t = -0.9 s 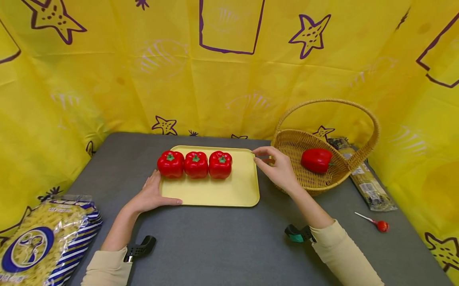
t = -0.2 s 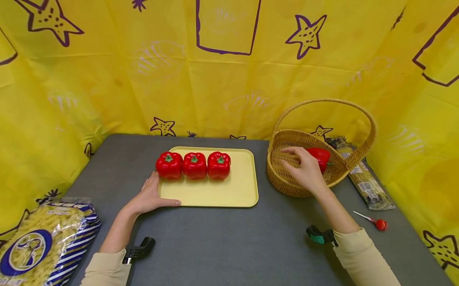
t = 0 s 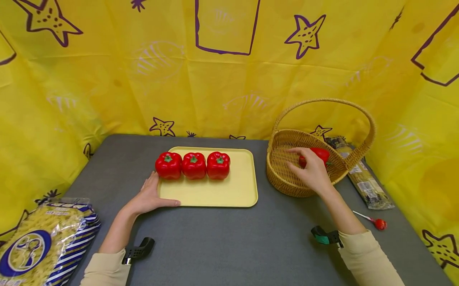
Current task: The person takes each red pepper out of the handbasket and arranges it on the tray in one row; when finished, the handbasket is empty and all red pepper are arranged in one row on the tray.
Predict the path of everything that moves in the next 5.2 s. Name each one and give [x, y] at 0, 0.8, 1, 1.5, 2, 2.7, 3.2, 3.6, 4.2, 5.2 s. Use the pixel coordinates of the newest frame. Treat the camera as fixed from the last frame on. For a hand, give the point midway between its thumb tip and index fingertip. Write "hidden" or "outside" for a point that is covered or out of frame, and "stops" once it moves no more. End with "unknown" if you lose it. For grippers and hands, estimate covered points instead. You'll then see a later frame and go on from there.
red bell pepper: [316, 158] [313, 158] [313, 158] [313, 159] [314, 158] [311, 160] [302, 159] [296, 158] [288, 155] [260, 163]
right hand: [287, 158] [314, 157] [316, 157] [317, 158] [319, 159] [314, 158] [307, 156] [299, 155] [292, 153] [260, 161]

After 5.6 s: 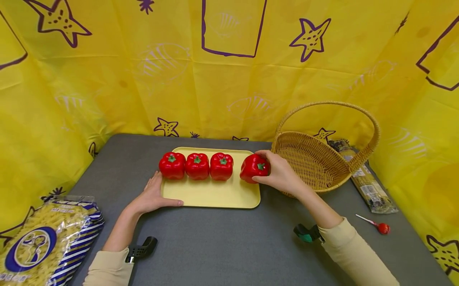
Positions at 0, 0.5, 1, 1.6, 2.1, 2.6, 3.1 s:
red bell pepper: [255, 168] [249, 169] [247, 169] stops
right hand: [252, 166] [246, 166] [241, 166] [242, 166] stops

